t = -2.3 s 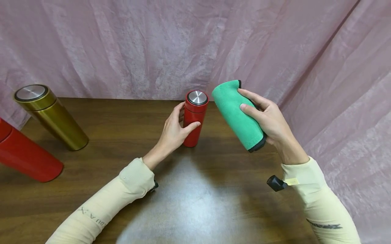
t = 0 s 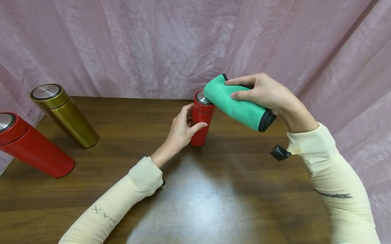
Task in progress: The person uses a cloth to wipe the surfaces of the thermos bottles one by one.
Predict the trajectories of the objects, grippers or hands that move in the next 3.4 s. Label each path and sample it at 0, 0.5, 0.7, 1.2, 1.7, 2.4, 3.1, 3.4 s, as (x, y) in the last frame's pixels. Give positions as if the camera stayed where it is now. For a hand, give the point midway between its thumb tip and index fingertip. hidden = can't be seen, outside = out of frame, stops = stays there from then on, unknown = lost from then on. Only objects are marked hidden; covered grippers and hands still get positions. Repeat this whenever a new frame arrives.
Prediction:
green cloth with black trim: (238, 104) (232, 106) (227, 102) (228, 95) (238, 104) (230, 104) (225, 95) (228, 93)
right hand: (226, 90) (219, 93) (214, 89) (216, 84) (225, 90) (216, 92) (213, 84) (216, 83)

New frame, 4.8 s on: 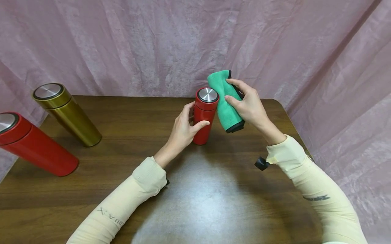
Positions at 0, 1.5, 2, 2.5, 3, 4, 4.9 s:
green cloth with black trim: (227, 101) (226, 133) (233, 107) (232, 102) (226, 118) (222, 141) (246, 117)
right hand: (223, 89) (217, 114) (226, 91) (228, 88) (223, 105) (216, 127) (245, 103)

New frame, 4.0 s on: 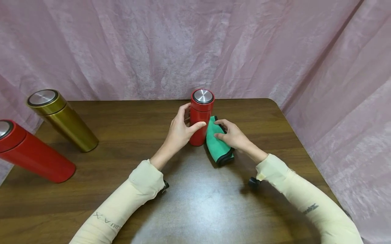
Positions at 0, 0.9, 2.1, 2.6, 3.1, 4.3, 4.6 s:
red thermos bottle: (200, 118) (200, 118) (196, 113) stops
green cloth with black trim: (219, 142) (240, 117) (212, 120) (212, 145) (220, 152) (216, 107) (211, 113)
left hand: (197, 113) (197, 111) (191, 103) stops
right hand: (213, 128) (239, 103) (210, 114) (208, 138) (210, 142) (213, 96) (209, 105)

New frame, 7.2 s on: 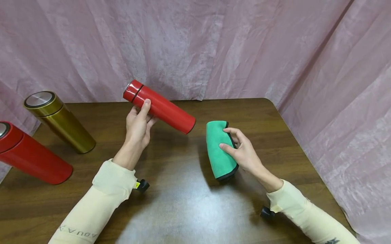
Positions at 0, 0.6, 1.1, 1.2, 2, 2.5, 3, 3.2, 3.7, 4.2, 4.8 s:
red thermos bottle: (160, 107) (163, 111) (163, 110) (163, 111) (162, 111) (162, 111) (163, 111) (165, 112) stops
green cloth with black trim: (221, 150) (206, 142) (208, 132) (208, 133) (196, 152) (201, 142) (209, 132) (213, 127) (208, 137) (201, 149) (204, 142)
right hand: (220, 138) (208, 133) (212, 122) (210, 123) (198, 141) (202, 133) (210, 121) (214, 117) (210, 127) (202, 138) (205, 132)

